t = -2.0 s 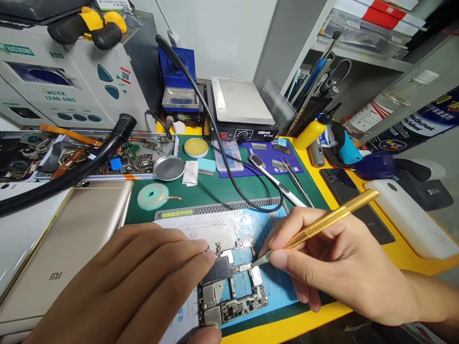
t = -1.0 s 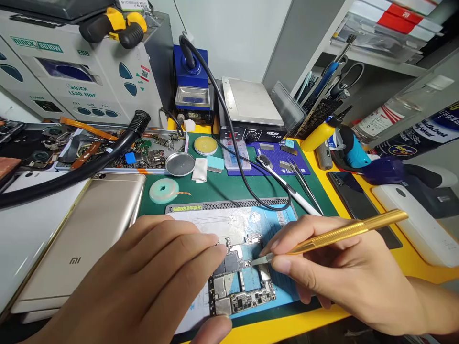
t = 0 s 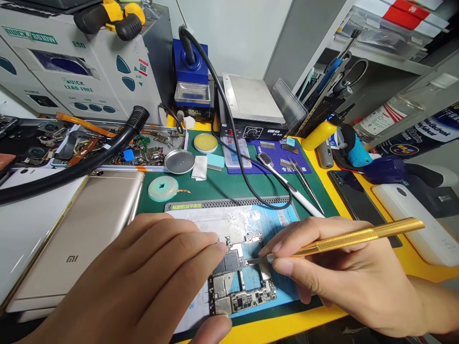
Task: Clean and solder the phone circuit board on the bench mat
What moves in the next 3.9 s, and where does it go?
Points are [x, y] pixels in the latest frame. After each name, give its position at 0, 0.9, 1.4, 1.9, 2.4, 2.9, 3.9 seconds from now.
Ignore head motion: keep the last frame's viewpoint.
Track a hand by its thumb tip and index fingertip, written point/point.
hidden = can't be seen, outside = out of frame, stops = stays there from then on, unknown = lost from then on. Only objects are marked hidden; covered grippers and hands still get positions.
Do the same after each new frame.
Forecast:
gold-handled precision knife: [337, 243] [334, 239] [330, 238] [384, 306] [351, 322] [351, 322] [361, 319]
left hand: [208, 282]/[224, 257] [212, 294]/[221, 256] [216, 297]/[221, 255] [210, 298]/[222, 257] [204, 293]/[221, 257] [204, 292]/[220, 254] [202, 297]/[222, 256]
right hand: [266, 262]/[272, 268] [268, 274]/[277, 262] [267, 272]/[276, 259] [286, 278]/[285, 302] [290, 284]/[278, 302] [293, 286]/[274, 301] [294, 277]/[284, 295]

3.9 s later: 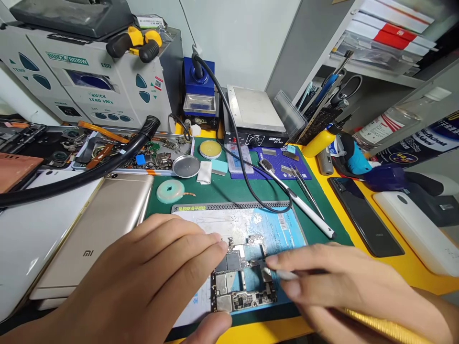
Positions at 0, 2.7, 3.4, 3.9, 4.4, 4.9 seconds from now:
phone circuit board: [242, 276] hidden [234, 260] [240, 265] [248, 268] [250, 267]
gold-handled precision knife: [355, 315] [336, 205] [335, 207] [349, 210] [345, 245] [348, 238]
right hand: [293, 278]/[282, 291] [298, 209]/[280, 221] [295, 217]/[284, 222] [291, 213]/[286, 217] [274, 247]/[268, 223] [282, 237]/[271, 219]

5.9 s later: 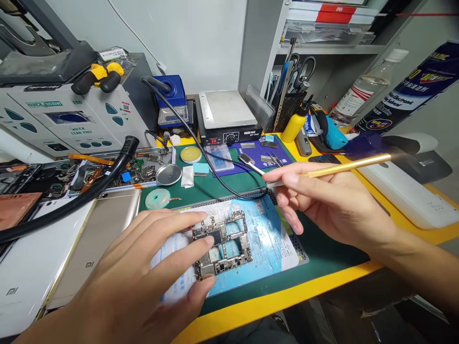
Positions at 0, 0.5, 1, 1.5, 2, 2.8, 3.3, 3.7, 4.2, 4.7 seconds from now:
gold-handled precision knife: [326, 171] [299, 182] [297, 186] [298, 186] [296, 185] [302, 187] [321, 214] [311, 313] [295, 312] [251, 277]
left hand: [194, 273]/[210, 246] [195, 269]/[210, 247] [194, 264]/[210, 250] [189, 267]/[209, 256] [191, 266]/[209, 258] [191, 258]/[207, 257] [194, 271]/[207, 239] [197, 265]/[208, 235] [199, 268]/[208, 238] [201, 266]/[207, 233]
right hand: [279, 175]/[266, 180] [266, 189]/[259, 203] [264, 203]/[265, 207] [265, 203]/[264, 206] [267, 207]/[264, 207] [270, 204]/[267, 209] [259, 238]/[270, 241] [276, 303]/[253, 300] [268, 298]/[251, 291] [251, 272]/[253, 294]

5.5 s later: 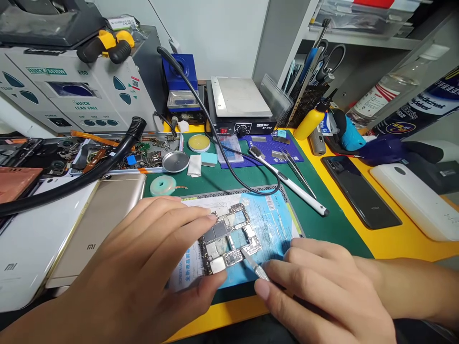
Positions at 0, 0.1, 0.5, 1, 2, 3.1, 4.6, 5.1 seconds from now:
gold-handled precision knife: [261, 273] [265, 274] [262, 272] [259, 273] [262, 269] [337, 293] [269, 274] [264, 277]
left hand: [206, 257]/[215, 227] [206, 257]/[216, 226] [206, 257]/[219, 227] [206, 259]/[216, 226] [207, 259]/[215, 223] [224, 281]/[222, 230] [197, 254]/[213, 218] [196, 258]/[211, 224]
right hand: [243, 289]/[253, 281] [264, 266]/[264, 288] [270, 261]/[268, 288] [246, 296]/[248, 290] outside/[237, 278] [286, 263]/[265, 266] [278, 299]/[257, 286] [275, 299]/[256, 292]

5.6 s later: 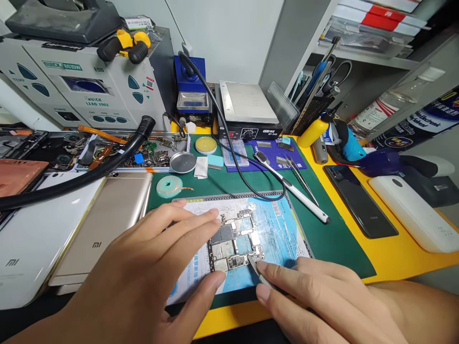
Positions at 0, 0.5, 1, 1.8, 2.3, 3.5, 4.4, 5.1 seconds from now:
phone circuit board: [235, 241] [232, 244] [232, 244] [236, 247] [235, 247] [233, 251] [229, 250] [228, 251]
gold-handled precision knife: [272, 284] [272, 286] [277, 277] [249, 165] [245, 174] [302, 145] [231, 195] [220, 194]
left hand: [206, 257]/[223, 224] [207, 257]/[222, 225] [205, 257]/[216, 222] [199, 252]/[221, 225] [202, 254]/[221, 228] [211, 262]/[224, 228] [209, 265]/[222, 229] [209, 266]/[221, 235]

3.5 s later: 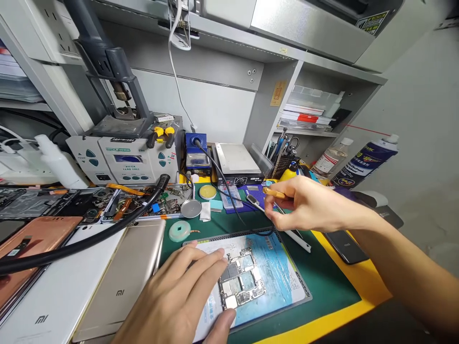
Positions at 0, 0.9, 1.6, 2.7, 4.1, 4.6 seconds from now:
gold-handled precision knife: [276, 194] [233, 233] [225, 233] [339, 320] [266, 316] [266, 320]
left hand: [224, 293]/[232, 261] [224, 293]/[230, 262] [223, 295]/[230, 267] [218, 295]/[228, 265] [219, 297]/[236, 274] [221, 302]/[240, 276]
right hand: [277, 219]/[276, 219] [241, 246]/[253, 245] [233, 249]/[246, 243] [292, 312]/[287, 309] [249, 342]/[254, 315] outside/[259, 337]

